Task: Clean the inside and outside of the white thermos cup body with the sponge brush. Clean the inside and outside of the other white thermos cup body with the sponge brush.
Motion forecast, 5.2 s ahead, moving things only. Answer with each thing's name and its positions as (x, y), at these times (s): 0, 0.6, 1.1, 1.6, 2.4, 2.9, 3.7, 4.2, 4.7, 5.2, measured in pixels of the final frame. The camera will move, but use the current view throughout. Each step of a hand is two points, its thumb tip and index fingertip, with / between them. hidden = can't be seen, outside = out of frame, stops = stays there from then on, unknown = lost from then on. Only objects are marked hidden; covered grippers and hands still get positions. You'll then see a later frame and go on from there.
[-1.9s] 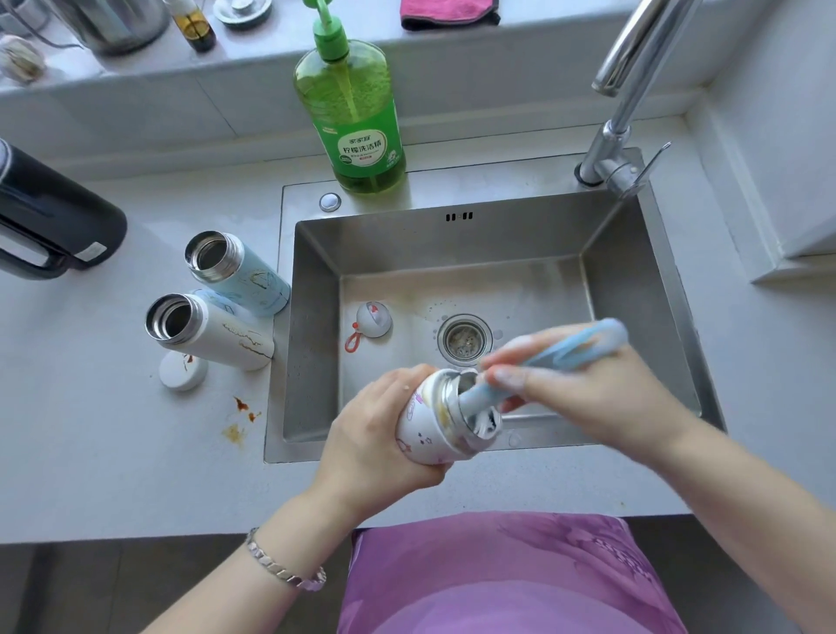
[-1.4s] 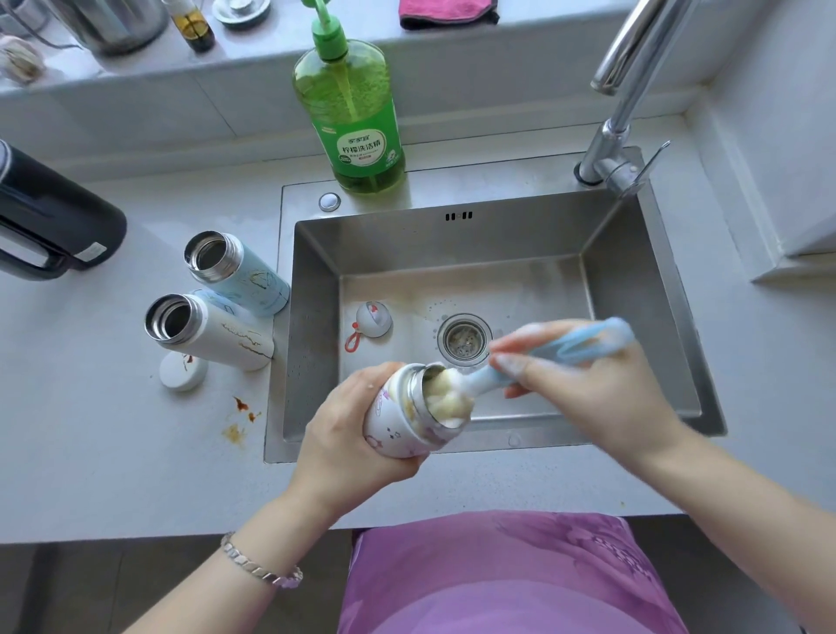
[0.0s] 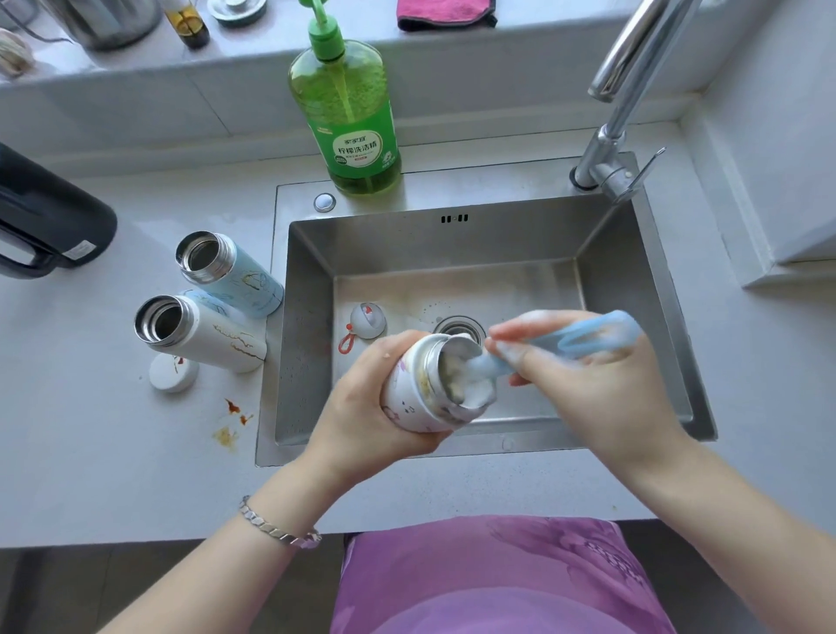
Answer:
sponge brush with blue handle: (525, 356) (512, 346) (530, 316) (485, 304) (443, 310) (476, 348) (538, 329) (534, 338) (517, 345) (543, 345)
short white patterned thermos body: (430, 384) (436, 396) (384, 384) (354, 358) stops
tall white thermos body: (204, 335) (204, 335) (204, 335) (204, 335) (204, 335) (208, 337) (435, 326) (437, 334) (453, 336) (446, 353)
left hand: (457, 432)/(444, 339) (445, 439)/(443, 348) (399, 392)/(374, 369) (362, 368)/(350, 375) (240, 317)/(229, 280) (189, 333)/(177, 345) (401, 347)/(408, 332) (421, 352)/(424, 335) (429, 367)/(436, 350) (410, 370)/(414, 373)
right hand: (492, 340)/(491, 337) (483, 337)/(484, 334) (526, 299)/(527, 294) (493, 286)/(485, 289) (441, 337)/(448, 338) (515, 395)/(485, 377) (541, 351)/(521, 347) (549, 358)/(522, 340) (543, 366)/(506, 336) (576, 369)/(540, 360)

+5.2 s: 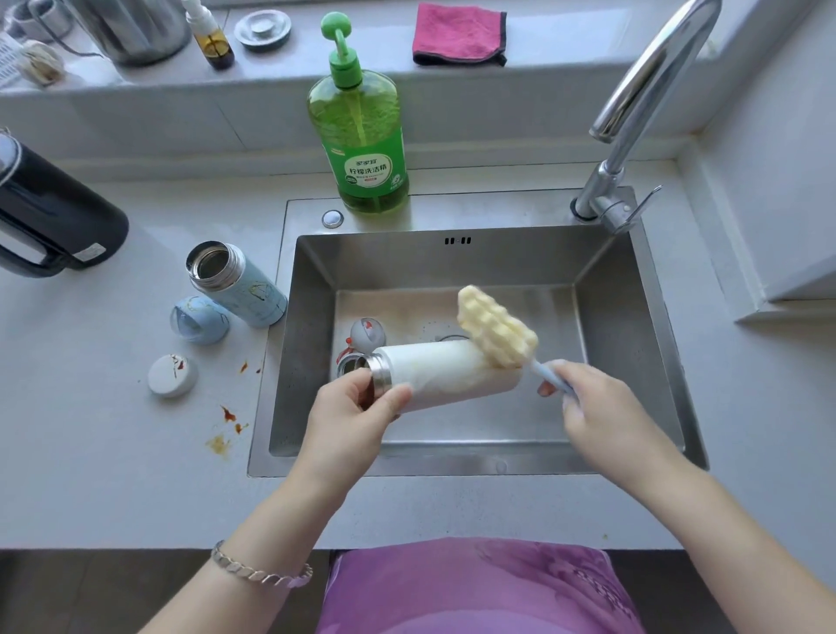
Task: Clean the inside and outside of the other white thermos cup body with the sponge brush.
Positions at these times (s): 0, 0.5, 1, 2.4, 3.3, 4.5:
sponge brush with blue handle: (539, 369) (500, 390) (504, 393) (560, 400) (485, 416) (533, 372)
tall white thermos body: (444, 371) (444, 351) (446, 349) (460, 375) (442, 366) (447, 375)
left hand: (409, 386)/(412, 390) (386, 369)/(400, 375) (395, 368)/(418, 373) (420, 411)/(426, 401) (396, 382)/(417, 396) (423, 400)/(418, 408)
right hand: (571, 394)/(536, 383) (505, 401)/(470, 368) (509, 404)/(480, 374) (543, 357)/(521, 365) (488, 435)/(461, 410) (526, 377)/(509, 350)

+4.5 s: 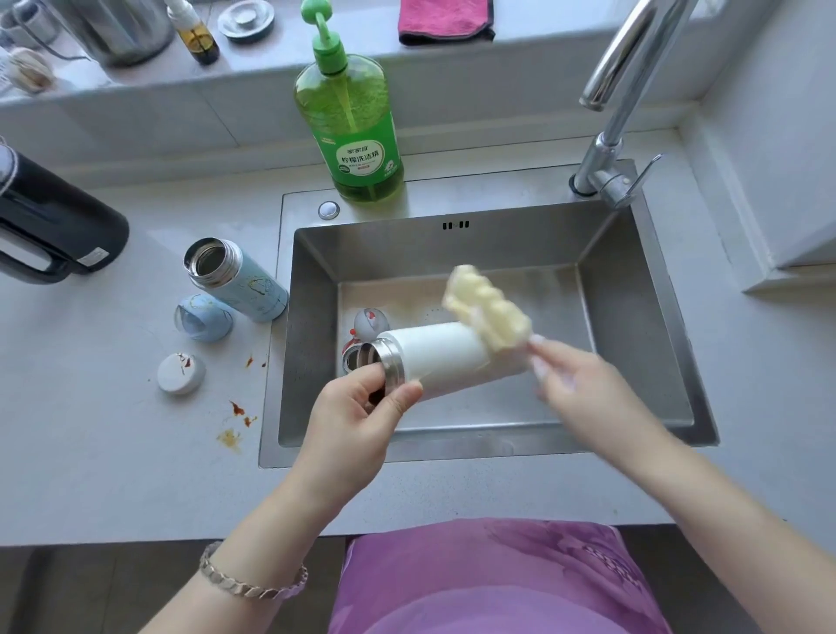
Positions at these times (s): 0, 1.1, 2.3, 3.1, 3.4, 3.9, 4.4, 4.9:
sponge brush with blue handle: (533, 350) (513, 373) (566, 327) (487, 392) (492, 387) (506, 385) (549, 347) (506, 316)
tall white thermos body: (447, 358) (451, 381) (464, 365) (448, 351) (446, 350) (440, 340) (446, 358) (429, 342)
left hand: (420, 382)/(417, 392) (415, 397)/(398, 412) (403, 359)/(417, 370) (419, 372)/(418, 382) (409, 370)/(399, 387) (402, 357)/(408, 348) (390, 375)/(407, 371) (463, 371)/(452, 310)
right hand: (525, 356)/(508, 331) (510, 363)/(480, 350) (533, 324)/(536, 315) (484, 393)/(459, 378) (490, 388)/(463, 371) (497, 386)/(471, 383) (500, 326)/(502, 334) (467, 325)/(476, 309)

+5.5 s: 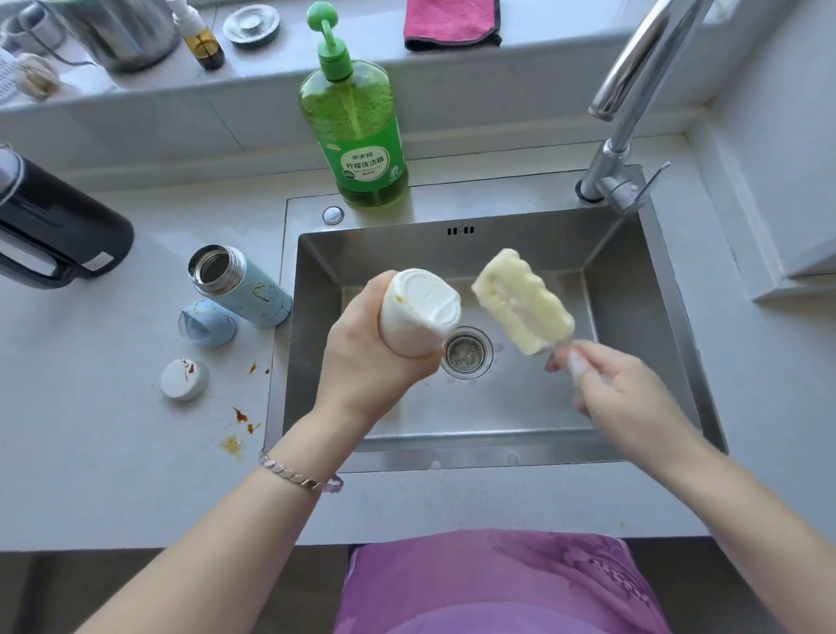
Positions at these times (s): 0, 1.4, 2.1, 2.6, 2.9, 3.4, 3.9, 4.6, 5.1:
sponge brush with blue handle: (570, 356) (507, 388) (510, 380) (505, 375) (501, 380) (509, 387) (519, 388) (541, 349) (556, 361)
tall white thermos body: (402, 327) (394, 351) (401, 367) (400, 375) (392, 379) (380, 379) (377, 380) (441, 335) (399, 377)
left hand: (442, 352)/(422, 286) (442, 383)/(427, 315) (450, 394)/(434, 320) (451, 398)/(441, 324) (444, 400)/(435, 339) (429, 395)/(421, 338) (426, 397)/(428, 334) (451, 361)/(360, 290) (442, 363)/(405, 329)
right hand: (563, 353)/(542, 376) (503, 399)/(481, 357) (512, 393)/(487, 351) (508, 384)/(483, 346) (502, 390)/(475, 352) (505, 400)/(475, 364) (520, 389)/(503, 354) (499, 343)/(492, 337) (549, 354)/(528, 356)

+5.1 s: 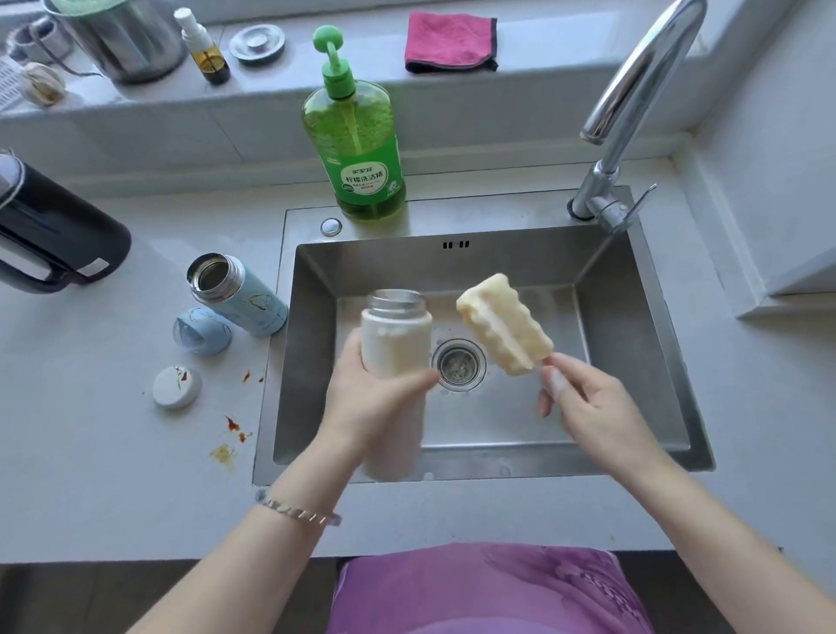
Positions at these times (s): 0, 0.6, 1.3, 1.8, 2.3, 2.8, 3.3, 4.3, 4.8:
sponge brush with blue handle: (549, 373) (527, 398) (530, 390) (534, 386) (543, 404) (576, 409) (571, 384) (540, 422) (482, 406)
tall white thermos body: (395, 386) (395, 414) (381, 390) (397, 412) (375, 370) (370, 396) (375, 408) (368, 419) (419, 428)
left hand: (437, 372)/(402, 339) (447, 403)/(413, 369) (419, 407)/(406, 348) (435, 428)/(427, 367) (407, 393)/(399, 322) (404, 422)/(415, 356) (390, 447)/(413, 378) (388, 458)/(410, 387) (444, 461)/(449, 389)
right hand: (542, 365)/(521, 367) (526, 400)/(512, 389) (523, 392)/(513, 395) (529, 392)/(520, 396) (531, 407)/(521, 395) (540, 397)/(527, 404) (523, 376)/(510, 377) (498, 418)/(485, 413) (483, 392)/(487, 422)

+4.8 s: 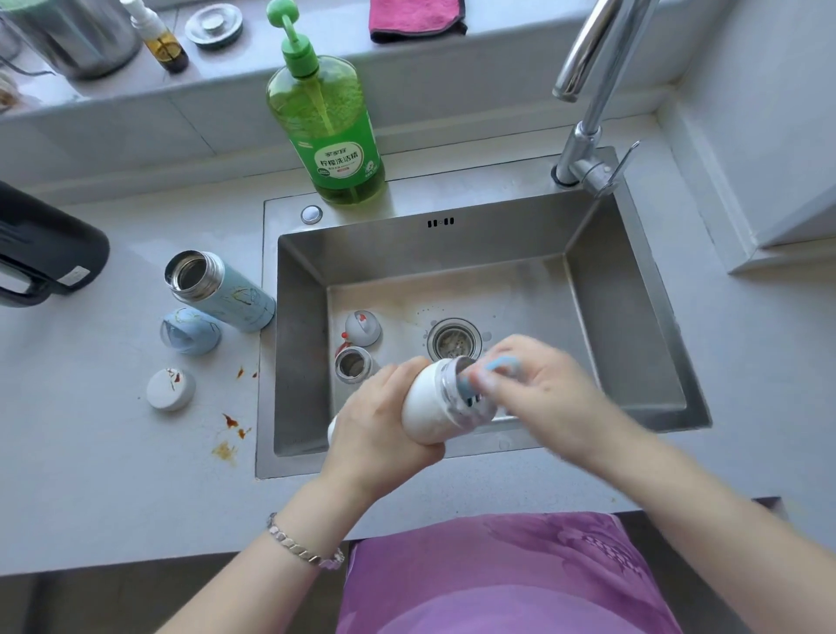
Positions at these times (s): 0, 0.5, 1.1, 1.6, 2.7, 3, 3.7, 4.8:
sponge brush with blue handle: (470, 382) (470, 367) (477, 356) (458, 398) (459, 399) (466, 388) (486, 383) (500, 360)
tall white thermos body: (411, 409) (402, 392) (396, 392) (424, 421) (412, 421) (401, 403) (382, 394) (396, 404)
left hand: (439, 440)/(438, 368) (432, 423)/(429, 355) (426, 423)/(412, 345) (447, 459)/(453, 378) (436, 453)/(435, 375) (434, 427)/(414, 358) (424, 408)/(400, 351) (425, 431)/(410, 362)
right hand: (469, 368)/(476, 397) (508, 327)/(492, 340) (542, 286)/(515, 333) (488, 334)/(486, 392) (491, 343)/(479, 385) (508, 307)/(490, 369) (543, 307)/(514, 376) (596, 262)/(556, 325)

